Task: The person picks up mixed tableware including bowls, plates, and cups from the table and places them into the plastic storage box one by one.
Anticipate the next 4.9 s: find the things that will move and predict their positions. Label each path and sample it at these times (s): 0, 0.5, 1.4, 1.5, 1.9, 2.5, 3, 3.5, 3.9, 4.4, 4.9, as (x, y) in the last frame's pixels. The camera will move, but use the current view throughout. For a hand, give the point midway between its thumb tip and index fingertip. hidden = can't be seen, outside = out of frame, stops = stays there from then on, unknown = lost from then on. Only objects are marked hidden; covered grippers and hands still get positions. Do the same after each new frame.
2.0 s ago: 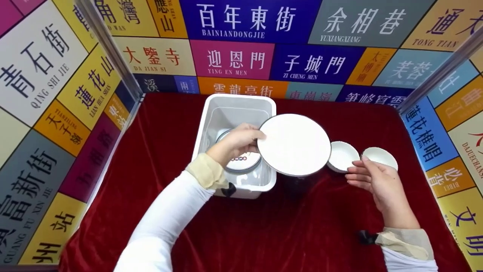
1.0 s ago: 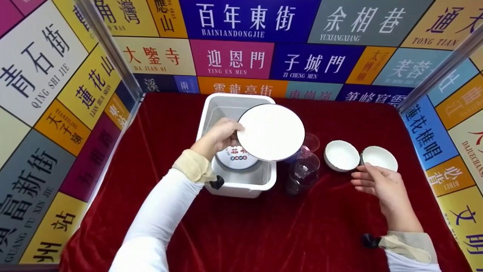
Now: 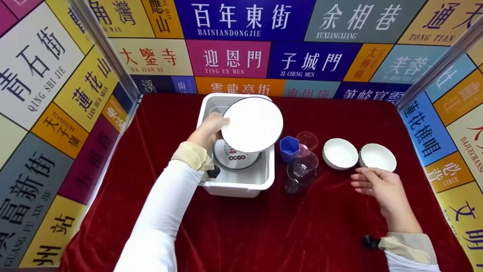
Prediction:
white plate with dark rim: (252, 125) (245, 128) (241, 136) (240, 136) (239, 142) (238, 143) (238, 144) stops
left hand: (236, 118) (228, 112) (228, 110) (229, 110) (230, 115) (230, 119) (230, 120) (229, 125) (233, 123) (236, 124) (238, 121)
right hand: (363, 166) (363, 168) (362, 169) (362, 170) (361, 170) (365, 172) (368, 171) (368, 174) stops

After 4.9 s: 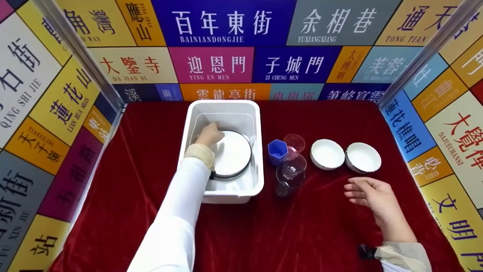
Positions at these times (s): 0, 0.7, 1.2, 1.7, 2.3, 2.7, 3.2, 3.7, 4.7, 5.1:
left hand: (226, 127) (227, 120) (233, 115) (240, 112) (245, 117) (253, 123) (257, 134) (260, 142) (254, 145) (253, 147)
right hand: (355, 176) (355, 176) (352, 176) (349, 174) (345, 171) (342, 170) (339, 169) (337, 169) (339, 165) (337, 161)

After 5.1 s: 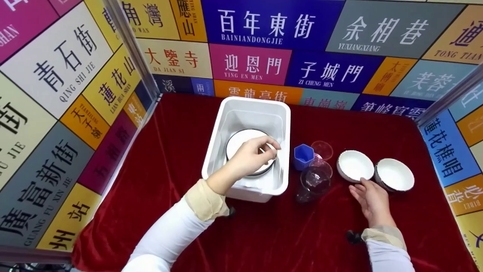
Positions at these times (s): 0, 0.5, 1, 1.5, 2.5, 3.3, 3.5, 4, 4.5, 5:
left hand: (282, 147) (279, 147) (278, 148) (284, 155) (297, 161) (304, 160) (305, 159) (310, 157) (314, 155) (322, 153)

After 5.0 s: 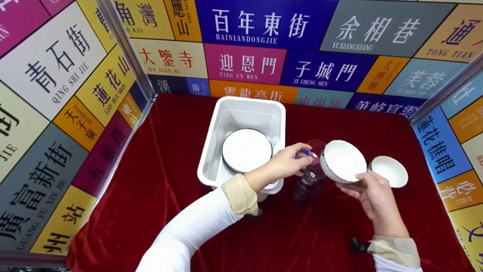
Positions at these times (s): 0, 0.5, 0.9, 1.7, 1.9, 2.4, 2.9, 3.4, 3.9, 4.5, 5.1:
small white ceramic bowl: (343, 162) (336, 162) (332, 163) (327, 164) (323, 164) (317, 163) (309, 157) (298, 148) (283, 138) (274, 124) (263, 122)
left hand: (317, 151) (321, 148) (321, 149) (317, 154) (314, 153) (308, 149) (299, 143) (288, 139) (273, 132) (267, 120) (256, 118)
right hand: (357, 167) (350, 168) (347, 168) (343, 166) (339, 168) (331, 169) (314, 175) (288, 183) (281, 182) stops

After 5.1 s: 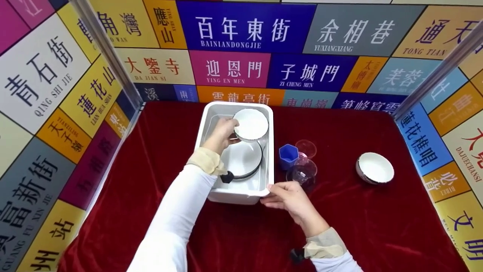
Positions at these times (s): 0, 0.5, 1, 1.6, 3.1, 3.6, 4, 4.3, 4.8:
small white ceramic bowl: (251, 125) (247, 129) (243, 134) (242, 139) (239, 141) stops
left hand: (244, 121) (241, 125) (236, 130) (236, 137) (237, 141) (235, 139) (233, 130) (235, 125) (237, 119)
right hand: (270, 185) (271, 185) (270, 186) (270, 186) (270, 186) (270, 186) (273, 184) (280, 181) (290, 180)

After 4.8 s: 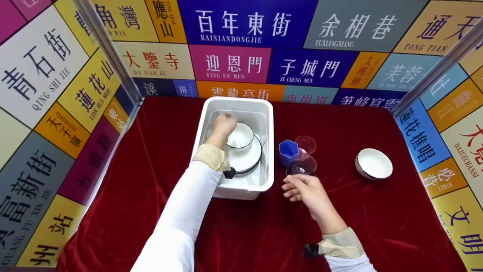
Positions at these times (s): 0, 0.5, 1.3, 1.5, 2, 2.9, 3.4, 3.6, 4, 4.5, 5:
left hand: (237, 114) (243, 109) (251, 110) (254, 113) (261, 116) (267, 126) (271, 125) (271, 126) (273, 125) (274, 127) (281, 130)
right hand: (290, 176) (306, 172) (328, 169) (334, 169) (347, 166) (363, 167) (371, 169) stops

